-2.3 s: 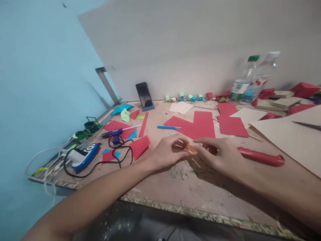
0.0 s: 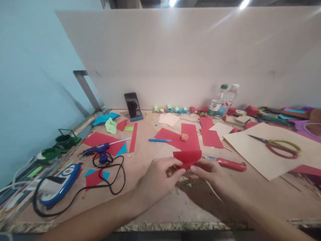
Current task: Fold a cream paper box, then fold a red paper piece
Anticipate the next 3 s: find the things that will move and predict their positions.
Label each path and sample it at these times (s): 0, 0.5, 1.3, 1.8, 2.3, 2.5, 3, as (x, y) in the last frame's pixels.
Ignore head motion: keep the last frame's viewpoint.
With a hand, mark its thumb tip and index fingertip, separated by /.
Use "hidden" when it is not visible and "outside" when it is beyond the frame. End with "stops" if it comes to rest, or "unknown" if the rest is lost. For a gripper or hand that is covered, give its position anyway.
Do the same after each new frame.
folded red paper square: (188, 158) (190, 157) (185, 167) (187, 176) (185, 170) (183, 167) (181, 165)
left hand: (184, 170)/(186, 172) (187, 156)/(181, 164) (184, 167)/(182, 174) (185, 170)/(181, 183) (181, 166)/(181, 178) (179, 164)/(176, 176) (176, 163)/(173, 176)
right hand: (187, 166)/(186, 169) (192, 152)/(196, 162) (183, 165)/(190, 180) (187, 160)/(197, 175) (188, 158)/(194, 172) (184, 166)/(195, 179) (183, 171)/(184, 183)

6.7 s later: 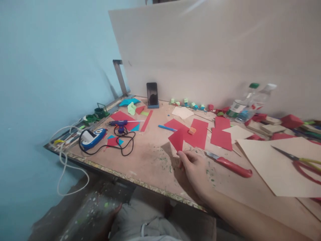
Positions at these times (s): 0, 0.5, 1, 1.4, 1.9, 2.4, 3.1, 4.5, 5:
folded red paper square: (177, 140) (175, 140) (179, 135) (179, 135) (179, 136) (183, 146) (180, 141) (182, 143) (183, 138)
right hand: (179, 151)/(181, 166) (178, 151)/(177, 161) (180, 145)/(182, 160) (181, 144)/(183, 157) (183, 146)/(185, 157) (183, 145)/(183, 156) (179, 148)/(181, 139) (183, 142)/(191, 153) (184, 142)/(182, 145)

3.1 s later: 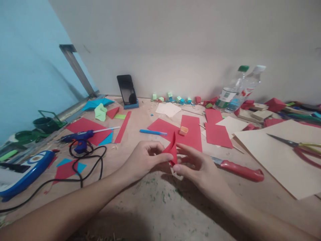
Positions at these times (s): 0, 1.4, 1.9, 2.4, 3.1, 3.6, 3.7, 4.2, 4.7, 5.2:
folded red paper square: (172, 151) (175, 154) (176, 146) (176, 148) (177, 150) (175, 153) (176, 155) (179, 155) stops
left hand: (175, 157)/(166, 161) (180, 177)/(176, 163) (172, 158)/(174, 158) (175, 161)/(177, 164) (174, 152)/(164, 140) (175, 158)/(172, 163) (175, 160)/(171, 166) (175, 160)/(169, 169) (176, 161)/(171, 171) (177, 162)/(173, 171)
right hand: (173, 164)/(173, 146) (177, 154)/(189, 165) (178, 154)/(175, 155) (171, 161)/(168, 155) (178, 155)/(179, 160) (175, 157)/(182, 170) (176, 157)/(183, 171) (177, 157)/(188, 168) unknown

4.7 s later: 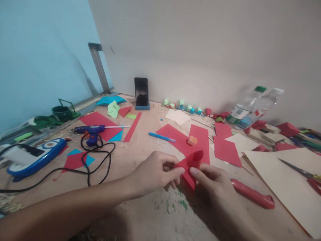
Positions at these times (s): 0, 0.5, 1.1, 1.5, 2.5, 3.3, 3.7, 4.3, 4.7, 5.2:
folded red paper square: (190, 167) (190, 168) (190, 169) (188, 177) (189, 186) (187, 175) (187, 173) (181, 164) (168, 139) (197, 181)
left hand: (186, 172)/(179, 181) (187, 173)/(181, 181) (187, 172)/(182, 180) (185, 172)/(176, 183) (188, 175)/(179, 187) (181, 166)/(168, 178) (185, 165)/(172, 177) (181, 155)/(170, 166) (167, 135)/(157, 149) (193, 192)/(192, 173)

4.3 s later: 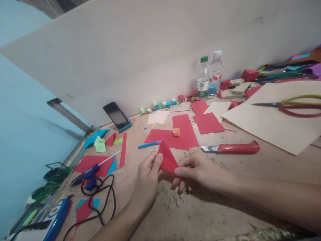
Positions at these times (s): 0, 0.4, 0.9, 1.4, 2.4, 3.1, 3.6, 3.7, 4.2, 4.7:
folded red paper square: (167, 159) (148, 145) (180, 167) (179, 169) (179, 169) (168, 157) (173, 158) (173, 158) (174, 161) (172, 160)
left hand: (163, 152)/(161, 166) (143, 143)/(143, 158) (179, 178)/(176, 162) (174, 161)/(171, 174) (175, 163)/(172, 175) (171, 158)/(164, 168) (175, 165)/(171, 169) (173, 163)/(172, 166) (166, 157)/(162, 157) (162, 154)/(158, 153)
right hand: (169, 171)/(174, 186) (173, 175)/(177, 187) (175, 154)/(184, 168) (173, 159)/(184, 171) (172, 159)/(181, 168) (174, 160)/(175, 155) (176, 165)/(170, 157) (176, 163)/(172, 158) (179, 158)/(176, 156) (181, 144)/(188, 158)

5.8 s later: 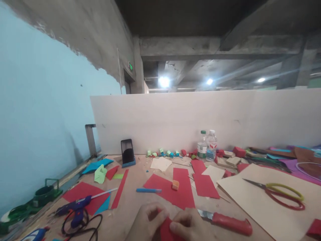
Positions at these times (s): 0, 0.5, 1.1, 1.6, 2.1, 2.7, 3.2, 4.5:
folded red paper square: (168, 230) (169, 219) (171, 199) (161, 205) (167, 206) (169, 207) (168, 216) (168, 211)
left hand: (170, 208)/(164, 221) (169, 205)/(163, 222) (164, 199)/(161, 220) (161, 198)/(156, 213) (170, 213)/(165, 222) (164, 215)/(152, 215) (167, 210)/(168, 207) (161, 207)/(161, 196)
right hand: (168, 224)/(174, 238) (170, 211)/(174, 228) (173, 197)/(175, 219) (171, 207)/(171, 193) unknown

